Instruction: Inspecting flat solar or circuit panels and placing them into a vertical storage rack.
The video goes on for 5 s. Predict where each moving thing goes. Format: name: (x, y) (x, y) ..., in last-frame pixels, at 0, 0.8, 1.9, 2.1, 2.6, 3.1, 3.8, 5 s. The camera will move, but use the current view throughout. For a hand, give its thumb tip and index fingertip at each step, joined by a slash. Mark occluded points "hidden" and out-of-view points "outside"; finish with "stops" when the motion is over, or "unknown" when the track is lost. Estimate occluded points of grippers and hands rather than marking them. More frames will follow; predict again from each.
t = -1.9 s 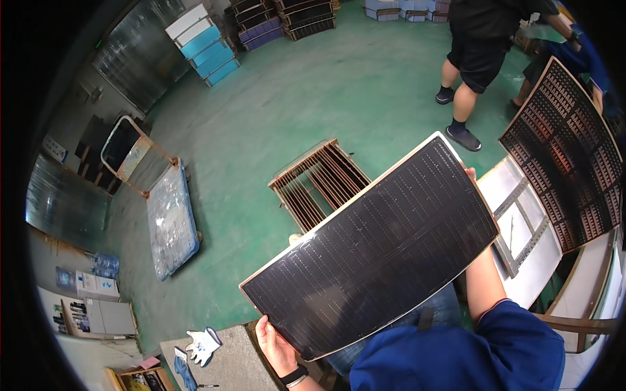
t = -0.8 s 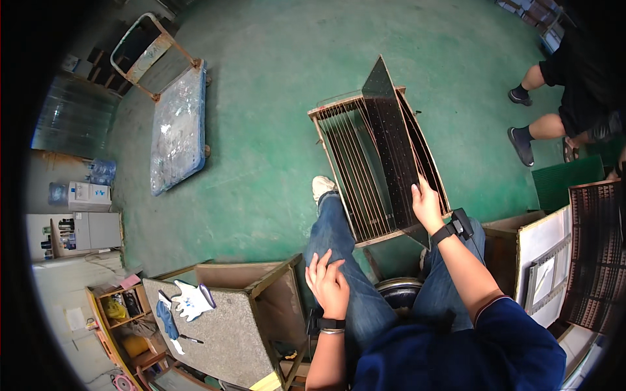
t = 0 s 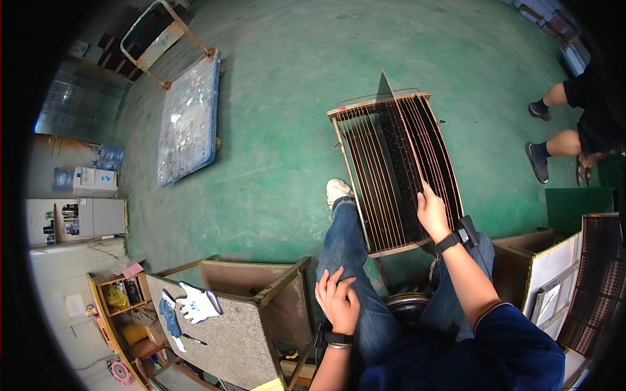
black circuit panel with copper edge: hidden hidden (421, 163) (426, 163) (420, 268) (437, 301) (454, 338) (462, 303)
left hand: (346, 289)/(354, 282) (347, 290)/(353, 283) (351, 286)/(357, 277) (366, 297)/(368, 281) (297, 330)/(296, 313) (273, 333)/(275, 316) (283, 357)/(275, 347) (291, 337)/(288, 323)
right hand: (421, 194)/(423, 179) (418, 191)/(419, 177) (473, 195)/(465, 192) (476, 232)/(467, 215) (572, 238)/(568, 215) (562, 273)/(559, 253) (573, 266)/(573, 256) (566, 244)/(561, 221)

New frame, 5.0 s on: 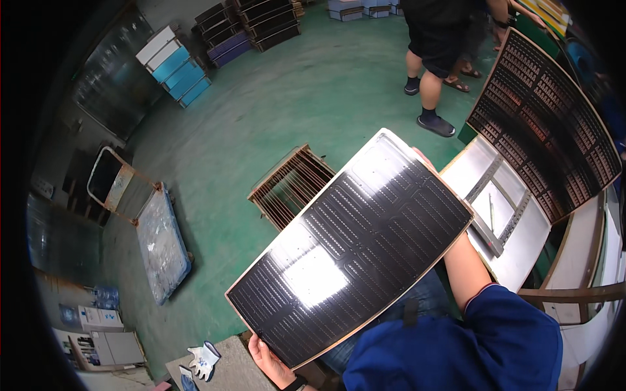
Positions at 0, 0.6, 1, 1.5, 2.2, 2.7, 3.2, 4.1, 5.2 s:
black circuit panel with copper edge: (350, 252) (338, 238) (314, 165) (299, 199) (304, 214) hidden hidden hidden hidden
black circuit panel with copper edge: hidden hidden hidden hidden hidden (308, 219) (292, 193) (309, 259) (355, 262)
left hand: (260, 343)/(256, 334) (264, 335)/(253, 325) (315, 300)/(316, 293) (300, 302)/(302, 294) (302, 305)/(303, 296) unknown
right hand: (428, 152)/(403, 144) (403, 191)/(372, 190) (349, 209)/(346, 199) (328, 218)/(324, 206) (323, 224)/(317, 215) (330, 241)/(330, 238) (340, 192)/(334, 191) (427, 155)/(409, 149) (454, 152)/(429, 139)

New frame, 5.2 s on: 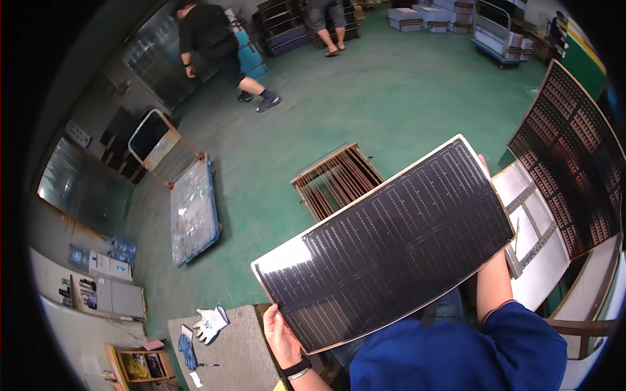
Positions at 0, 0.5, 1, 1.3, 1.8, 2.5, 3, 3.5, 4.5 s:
black circuit panel with copper edge: (389, 249) (385, 250) (382, 225) (360, 170) (344, 190) (339, 193) (342, 209) hidden hidden
black circuit panel with copper edge: hidden hidden hidden hidden hidden hidden hidden (339, 213) (336, 225)
left hand: (277, 315)/(275, 306) (279, 316)/(277, 307) (289, 306)/(284, 303) (348, 285)/(347, 277) (326, 286)/(329, 279) (327, 285)/(329, 279) (326, 289)/(329, 283) (328, 290)/(330, 283) (272, 304)/(274, 294)
right hand: (492, 168)/(472, 152) (489, 172)/(468, 157) (467, 196)/(441, 186) (391, 219)/(388, 208) (367, 218)/(365, 207) (364, 215)/(363, 204) (360, 227)/(356, 220) (358, 234)/(358, 232) (461, 146)/(444, 145)

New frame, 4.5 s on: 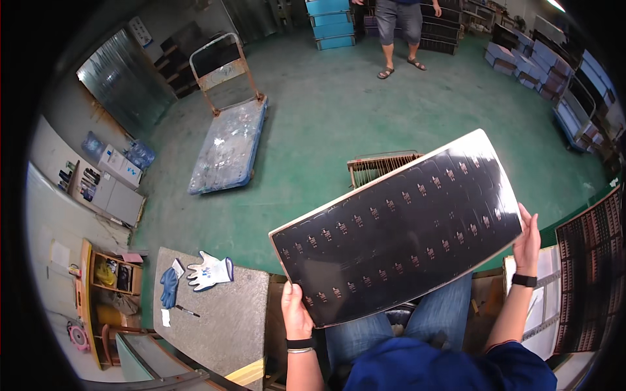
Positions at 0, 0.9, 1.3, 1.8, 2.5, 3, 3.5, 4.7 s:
black circuit panel with copper edge: (401, 233) (428, 259) (434, 255) (431, 199) (399, 198) (388, 199) hidden hidden
black circuit panel with copper edge: hidden hidden hidden hidden hidden hidden (377, 216) (390, 205)
left hand: (295, 284)/(300, 273) (299, 289)/(299, 275) (301, 286)/(301, 273) (382, 288)/(385, 284) (401, 321)/(425, 325) (355, 277)/(359, 268) (352, 282)/(357, 275) (324, 283)/(328, 271)
right hand: (532, 212)/(517, 203) (534, 214)/(523, 206) (532, 219)/(523, 204) (472, 244)/(465, 227) (417, 226)/(419, 213) (404, 220)/(405, 208) (386, 247)/(386, 242) (479, 214)/(466, 204)

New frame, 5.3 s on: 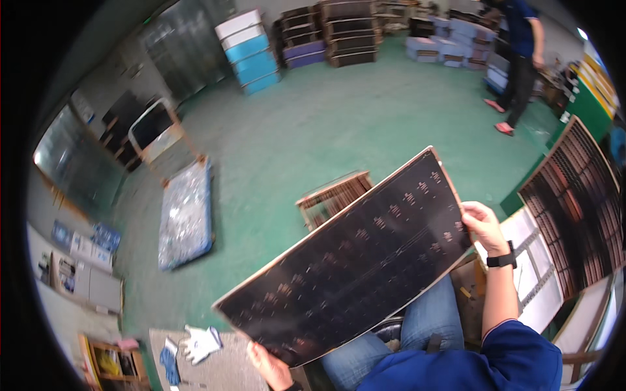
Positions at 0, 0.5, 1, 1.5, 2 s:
black circuit panel with copper edge: (352, 264) (390, 278) (387, 273) (376, 219) (343, 215)
left hand: (258, 346)/(255, 336) (275, 336)/(265, 324) (279, 335)/(273, 320) (340, 315)/(338, 308) (324, 317)/(326, 307)
right hand: (464, 216)/(460, 205) (482, 205)/(473, 199) (477, 203)/(469, 197) (404, 271)/(396, 258) (370, 248)/(369, 236)

